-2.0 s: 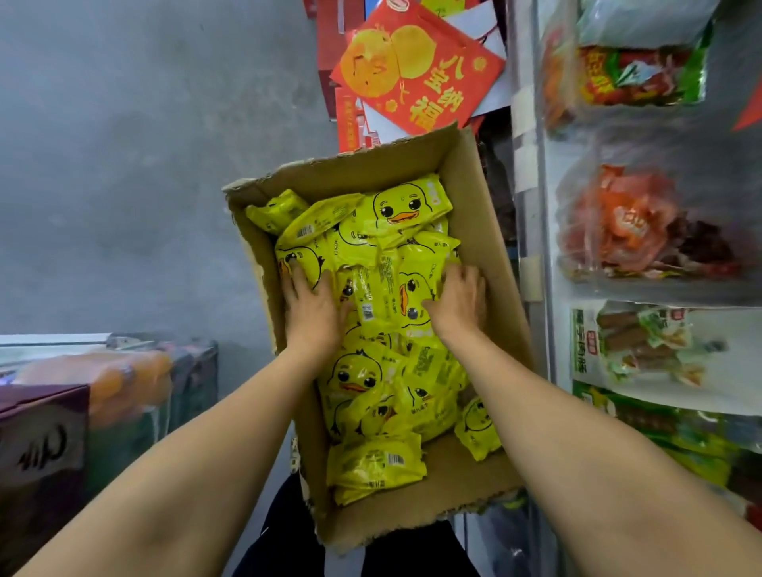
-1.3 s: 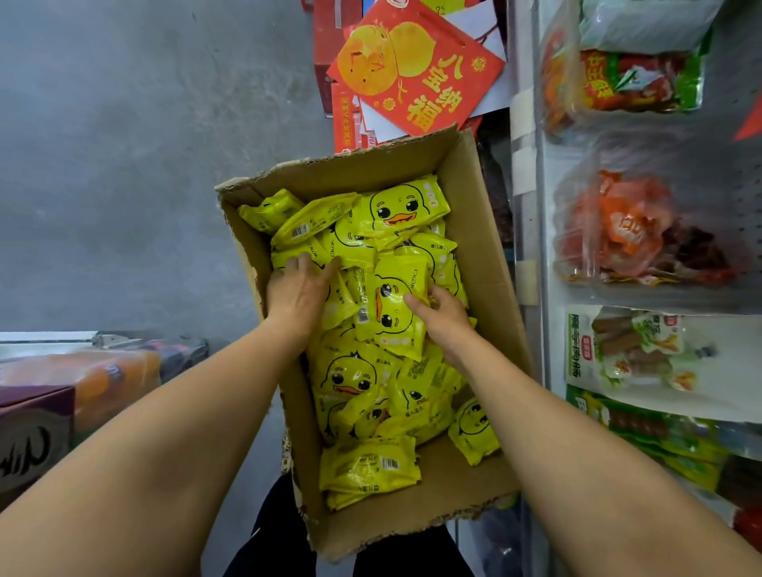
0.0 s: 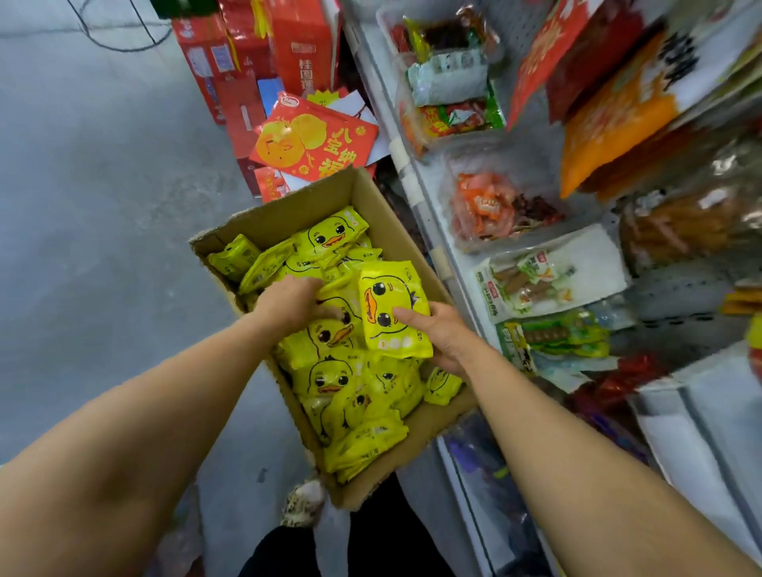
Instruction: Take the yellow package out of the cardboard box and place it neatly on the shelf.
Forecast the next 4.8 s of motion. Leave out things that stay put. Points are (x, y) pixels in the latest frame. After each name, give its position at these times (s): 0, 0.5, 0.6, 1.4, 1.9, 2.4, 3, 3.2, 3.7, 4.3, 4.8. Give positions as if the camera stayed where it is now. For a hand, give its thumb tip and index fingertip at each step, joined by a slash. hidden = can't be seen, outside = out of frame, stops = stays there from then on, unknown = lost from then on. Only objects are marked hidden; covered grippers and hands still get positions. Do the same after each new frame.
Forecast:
yellow duck-print packet: (394, 309) (755, 432) outside hidden hidden hidden hidden hidden hidden hidden hidden
yellow duck-print packet: (326, 320) (527, 408) (670, 483) hidden hidden hidden hidden hidden hidden hidden hidden
left hand: (350, 318)/(317, 302) (549, 472)/(529, 404) outside/(658, 472) unknown
right hand: (392, 317)/(393, 310) outside/(703, 395) outside unknown

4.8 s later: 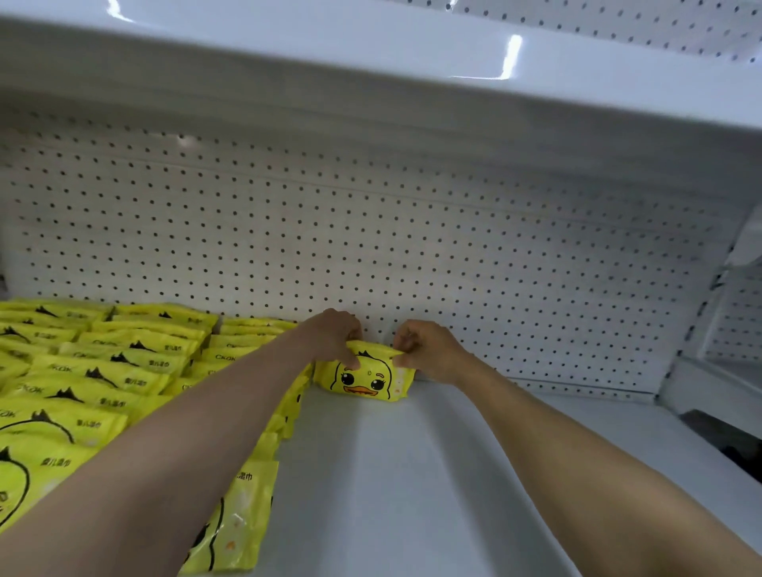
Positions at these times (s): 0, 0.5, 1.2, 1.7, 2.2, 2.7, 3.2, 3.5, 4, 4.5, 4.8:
left hand: (360, 366)/(356, 340) (361, 357)/(355, 332) (356, 350)/(351, 322) (265, 341)/(270, 296) outside unknown
right hand: (396, 366)/(395, 349) (388, 360)/(391, 345) (392, 354)/(396, 330) (328, 345)/(332, 315) outside unknown

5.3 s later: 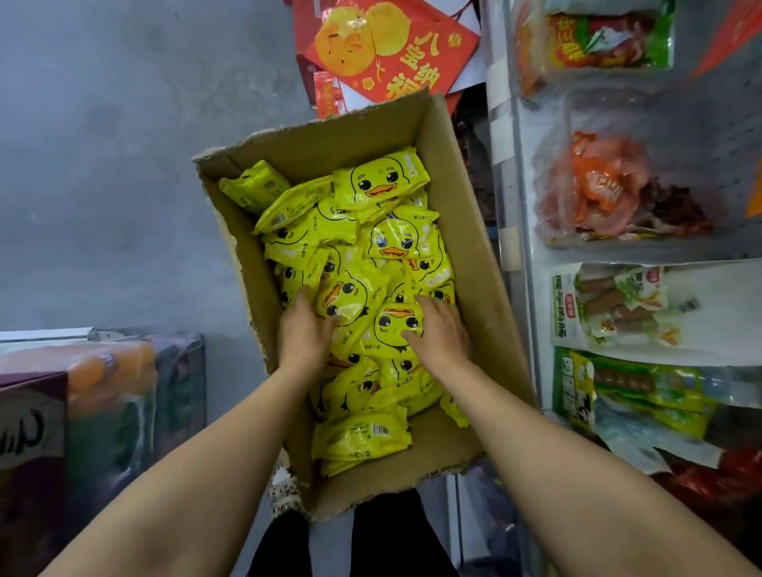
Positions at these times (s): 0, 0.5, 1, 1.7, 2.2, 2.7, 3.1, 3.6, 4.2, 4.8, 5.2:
yellow duck-print packet: (346, 297) (357, 310) (368, 307) outside hidden hidden hidden hidden hidden hidden hidden
yellow duck-print packet: (398, 324) (409, 363) (426, 324) outside hidden hidden hidden hidden hidden hidden hidden
left hand: (341, 316)/(311, 285) (365, 313)/(324, 297) (365, 310)/(337, 301) outside unknown
right hand: (404, 329)/(417, 294) (399, 359)/(418, 334) (419, 352)/(443, 327) outside unknown

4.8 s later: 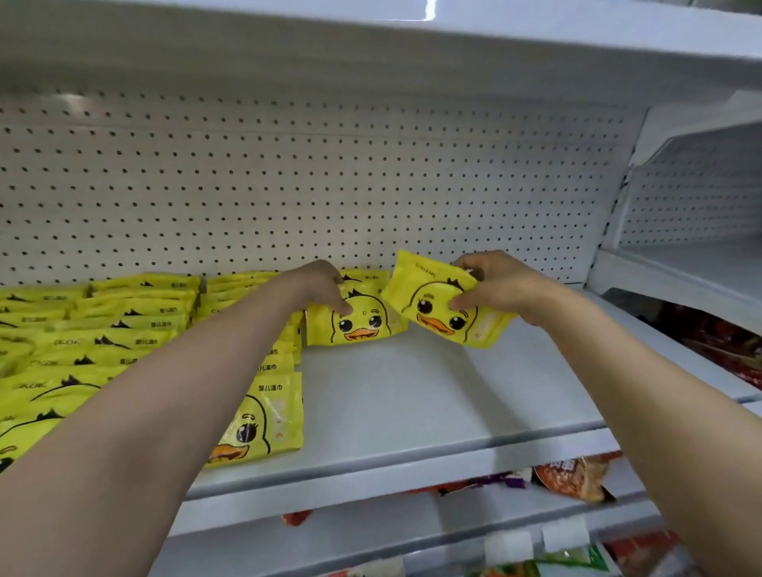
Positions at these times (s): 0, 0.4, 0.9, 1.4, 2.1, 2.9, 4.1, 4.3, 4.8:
yellow duck-print packet: (355, 316) (345, 309) (346, 301) (346, 300) hidden hidden hidden hidden hidden
yellow duck-print packet: (445, 301) (437, 321) (438, 320) (433, 319) (354, 313) (350, 308) (356, 313) (356, 313) hidden
left hand: (353, 310)/(339, 284) (347, 303)/(335, 277) (340, 300)/(333, 275) (385, 262)/(372, 256) (350, 308)/(341, 287) (341, 299)/(326, 270) outside outside unknown
right hand: (448, 307)/(446, 285) (440, 324)/(437, 301) (440, 320)/(439, 300) (437, 319)/(434, 298) (367, 308)/(374, 288) (366, 298)/(374, 275) (139, 568)/(113, 492) outside unknown

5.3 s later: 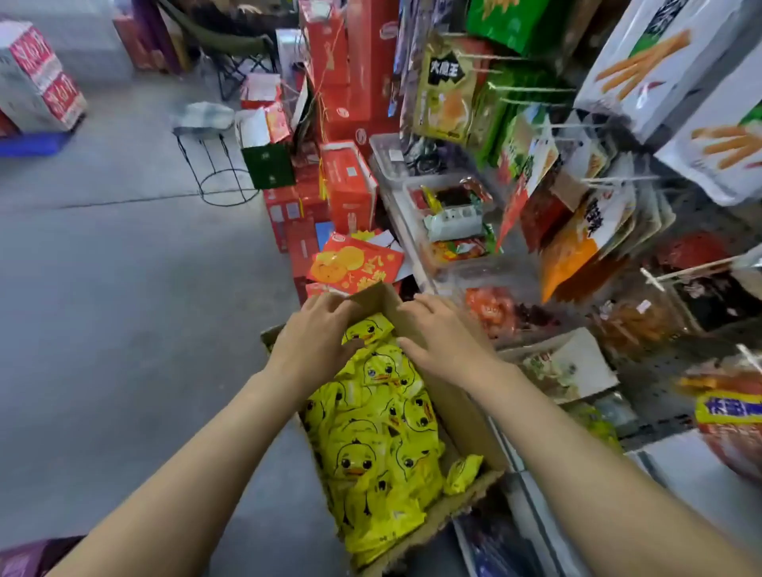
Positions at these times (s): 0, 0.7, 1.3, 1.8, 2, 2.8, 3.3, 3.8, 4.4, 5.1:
yellow duck-print packet: hidden (361, 420) (359, 427) (359, 439) (358, 439) (374, 404) (544, 560) hidden hidden hidden
yellow duck-print packet: hidden (405, 410) (407, 419) (398, 414) (395, 410) (431, 421) outside hidden hidden hidden
left hand: (363, 343)/(355, 305) (361, 442)/(350, 424) (362, 452)/(351, 442) (358, 434)/(342, 424) (356, 427)/(338, 418) (369, 385)/(346, 383) outside/(546, 543) unknown
right hand: (396, 339)/(400, 306) (405, 427)/(415, 398) (412, 429)/(415, 401) (413, 427)/(389, 403) (414, 423)/(400, 407) (432, 412)/(433, 420) (636, 561)/(624, 526) unknown

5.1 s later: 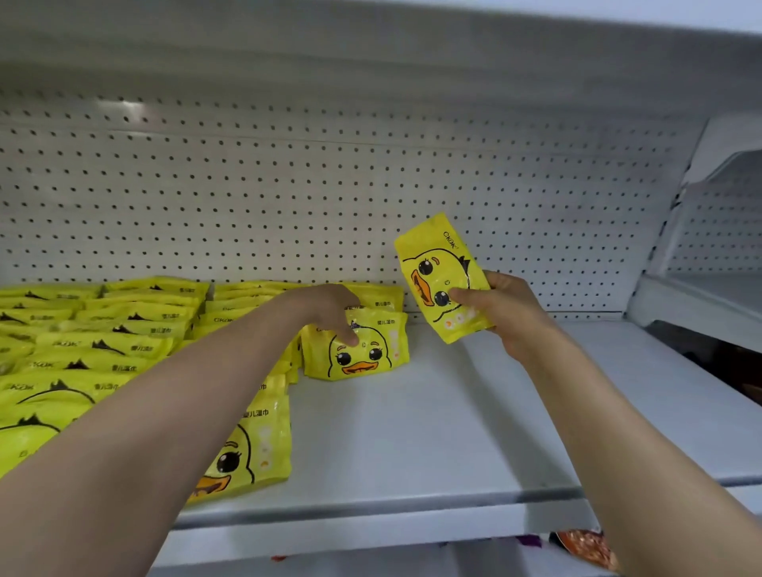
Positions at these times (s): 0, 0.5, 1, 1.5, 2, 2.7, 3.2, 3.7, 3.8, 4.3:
yellow duck-print packet: (443, 277) (431, 280) (426, 288) (379, 340) (362, 346) (360, 353) (354, 357) hidden hidden hidden
left hand: (361, 343)/(356, 310) (355, 335)/(360, 299) (362, 305)/(356, 278) (361, 335)/(356, 302) (349, 338)/(339, 309) (343, 338)/(332, 301) (69, 371)/(48, 320) unknown
right hand: (450, 295)/(451, 283) (439, 297)/(439, 283) (436, 302)/(442, 287) (387, 340)/(382, 318) (372, 341)/(377, 315) (375, 333)/(378, 301) (135, 336)/(143, 290) unknown

